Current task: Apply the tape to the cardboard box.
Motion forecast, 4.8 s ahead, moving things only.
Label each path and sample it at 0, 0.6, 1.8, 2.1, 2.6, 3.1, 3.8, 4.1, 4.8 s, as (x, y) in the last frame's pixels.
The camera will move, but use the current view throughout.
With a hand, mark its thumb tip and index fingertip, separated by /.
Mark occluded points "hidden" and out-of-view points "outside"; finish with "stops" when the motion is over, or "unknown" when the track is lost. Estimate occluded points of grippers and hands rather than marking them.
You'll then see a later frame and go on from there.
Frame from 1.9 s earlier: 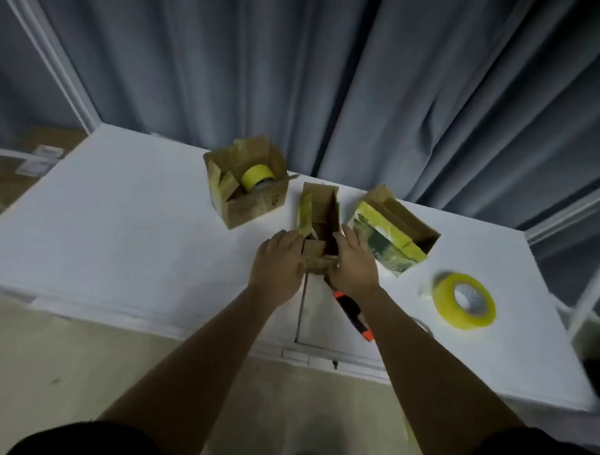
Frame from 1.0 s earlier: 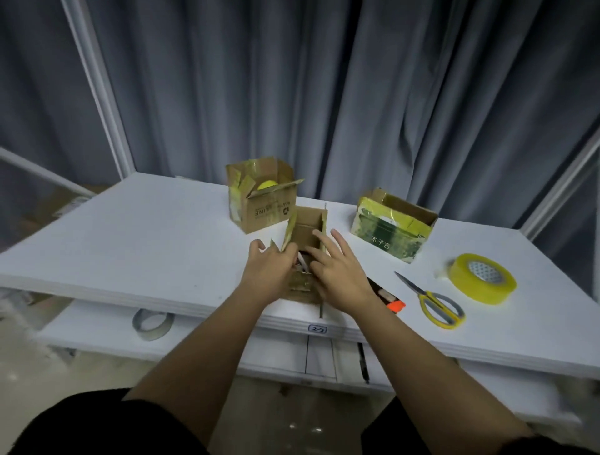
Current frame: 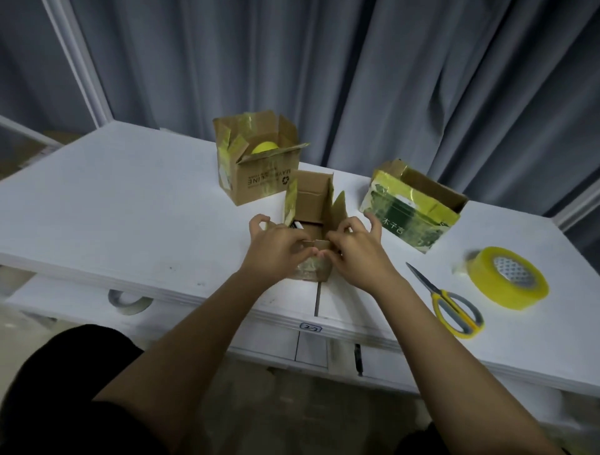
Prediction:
small cardboard box with yellow-green sides: (313, 228) (307, 229) (281, 239) (281, 240) (280, 240) (295, 239) stops
left hand: (316, 242)/(309, 246) (319, 259)/(324, 225) (328, 245)/(316, 236) (321, 260)/(311, 251) (332, 244)/(314, 236) (311, 253)/(303, 251) (283, 230)/(296, 200) (326, 240)/(326, 233) (331, 235)/(326, 238)
right hand: (325, 245)/(329, 242) (346, 253)/(339, 241) (324, 245)/(325, 242) (323, 246)/(324, 243) (321, 249)/(328, 252) (350, 203)/(322, 191) (305, 256)/(313, 207) (327, 241)/(329, 242) (335, 243)/(334, 232)

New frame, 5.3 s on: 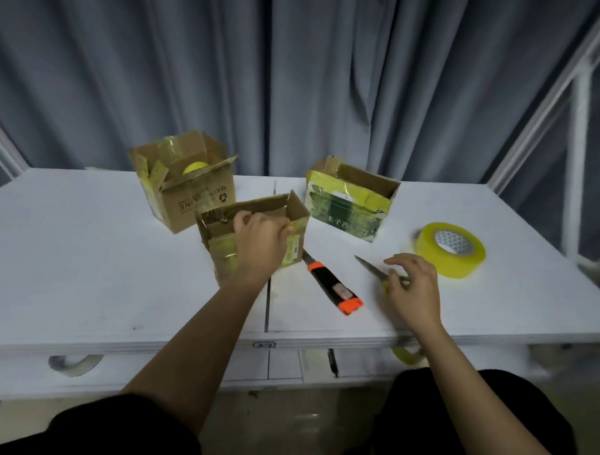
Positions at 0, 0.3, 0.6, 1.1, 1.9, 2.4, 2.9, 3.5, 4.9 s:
small cardboard box with yellow-green sides: (253, 237) (265, 234) (271, 237) stops
large roll of yellowish clear tape: (451, 249) (454, 248) (455, 245) (426, 261) (272, 332) (285, 321) (287, 319) (287, 318) (291, 314)
left hand: (286, 219)/(288, 226) (302, 223)/(305, 199) (350, 225)/(358, 206) (387, 260)/(379, 223) (231, 325)/(236, 325) (249, 327)/(251, 331) (257, 328)/(250, 333) (254, 324)/(251, 334) (254, 311)/(253, 316)
right hand: (394, 273)/(385, 265) (419, 263)/(437, 240) (437, 257)/(441, 239) (403, 287)/(409, 257) (263, 344)/(263, 306) (281, 349)/(278, 317) (279, 349)/(279, 317) (278, 347)/(278, 315) (277, 342)/(281, 310)

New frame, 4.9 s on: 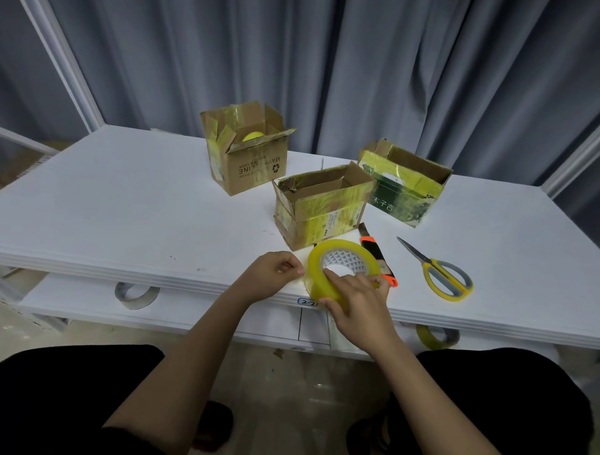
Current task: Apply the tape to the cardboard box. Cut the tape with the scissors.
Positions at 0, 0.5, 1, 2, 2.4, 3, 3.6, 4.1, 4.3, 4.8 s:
large roll of yellowish clear tape: (342, 271) (347, 274) (390, 249) (382, 246) stops
yellow and grey scissors: (438, 272) (438, 272) (438, 272) (440, 273) (444, 274) (379, 243) (378, 236) (387, 247) (376, 250) (369, 250)
left hand: (302, 269)/(301, 272) (309, 274)/(306, 276) (339, 270)/(341, 271) (314, 259)/(313, 262) (320, 260)/(318, 263) (318, 267)/(317, 271) (297, 260)/(299, 264) (296, 253)/(295, 257) stops
right hand: (322, 298)/(328, 271) (339, 306)/(340, 284) (373, 269)/(380, 254) (442, 273)/(454, 279) (447, 269)/(462, 284) (385, 250)/(391, 250) (383, 241)/(394, 245) (383, 249)/(390, 221) (377, 242)/(376, 218) (374, 223)/(373, 227)

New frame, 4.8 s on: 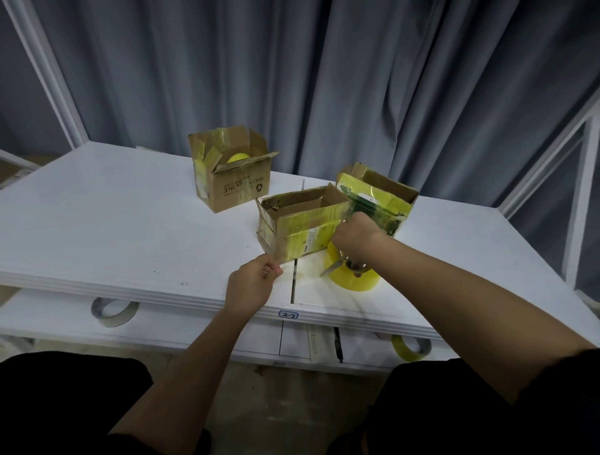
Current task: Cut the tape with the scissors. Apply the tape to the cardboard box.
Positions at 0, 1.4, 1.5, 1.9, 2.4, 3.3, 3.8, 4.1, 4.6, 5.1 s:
small cardboard box with yellow-green sides: (302, 223) (302, 223) (302, 223) (302, 223) (304, 217) (233, 231) stops
yellow and grey scissors: (345, 264) (300, 293) stops
cut strip of clear tape: hidden (289, 236) (296, 234) (351, 224) (375, 209) (291, 246) (295, 220) (280, 203) (268, 199) (267, 195)
left hand: (278, 268)/(277, 272) (284, 229)/(285, 231) (291, 228)/(297, 224) (301, 199)/(291, 173) (324, 208)/(325, 200) (265, 225)/(261, 227) (262, 229)/(259, 225) (264, 224)/(264, 221) (258, 215)/(268, 217) (257, 215)/(267, 217)
right hand: (349, 239)/(348, 243) (291, 241)/(292, 220) (297, 239)/(298, 227) (352, 227)/(350, 226) (373, 208)/(381, 206) (292, 248)/(297, 245) (294, 231)/(300, 220) (280, 223)/(288, 204) (271, 217)/(276, 198) (271, 214)/(276, 195)

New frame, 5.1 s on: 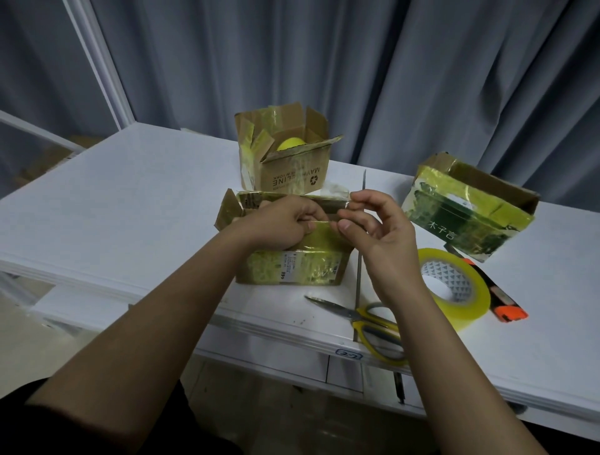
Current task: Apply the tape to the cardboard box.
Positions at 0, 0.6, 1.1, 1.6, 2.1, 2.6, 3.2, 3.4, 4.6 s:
cut strip of clear tape: (336, 199) (327, 198) (333, 201) (333, 232) (330, 246) (330, 236) hidden hidden hidden
left hand: (318, 223)/(331, 226) (314, 230)/(332, 230) (340, 236)/(325, 238) (337, 229)/(317, 243) (332, 216)/(315, 240) (339, 212)/(314, 241) (340, 227)/(307, 205) (342, 230)/(335, 230) (317, 250)/(323, 253)
right hand: (339, 225)/(350, 199) (336, 220)/(344, 196) (343, 217)/(349, 194) (354, 256)/(348, 244) (338, 275)/(316, 280) (333, 249)/(348, 207) (334, 255)/(358, 233) (333, 254)/(357, 236) (326, 254)/(340, 264)

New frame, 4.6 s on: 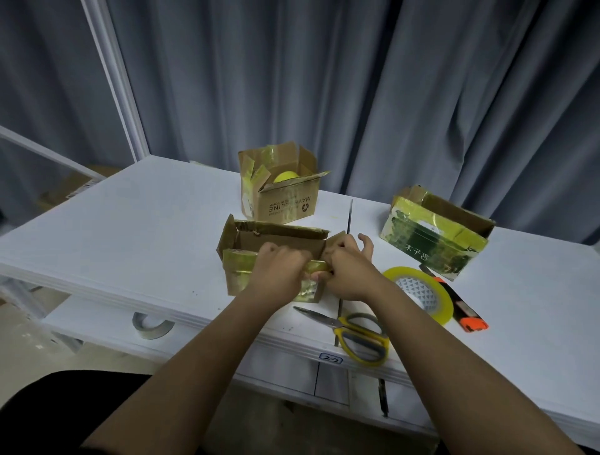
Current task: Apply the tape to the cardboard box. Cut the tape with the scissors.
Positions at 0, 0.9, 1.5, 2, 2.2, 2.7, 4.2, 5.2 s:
small cardboard box with yellow-green sides: (278, 261) (284, 248) (293, 245) stops
large roll of yellowish clear tape: (418, 296) (418, 296) (418, 296) (403, 296) (410, 299) (412, 300) (395, 277) (392, 284)
yellow and grey scissors: (349, 333) (349, 333) (349, 333) (349, 333) (349, 333) (349, 333) (349, 333) (404, 289)
left hand: (303, 264)/(308, 267) (286, 248)/(284, 239) (324, 243)/(322, 241) (326, 257)/(331, 221) (372, 298)/(368, 271) (379, 306)/(375, 298) (313, 286)/(306, 291) (309, 283)/(307, 290)
right hand: (311, 269)/(323, 277) (301, 263)/(304, 227) (328, 253)/(326, 242) (402, 284)/(398, 261) (410, 319)/(408, 294) (400, 321)/(400, 298) (365, 292)/(379, 268) (397, 313)/(403, 262)

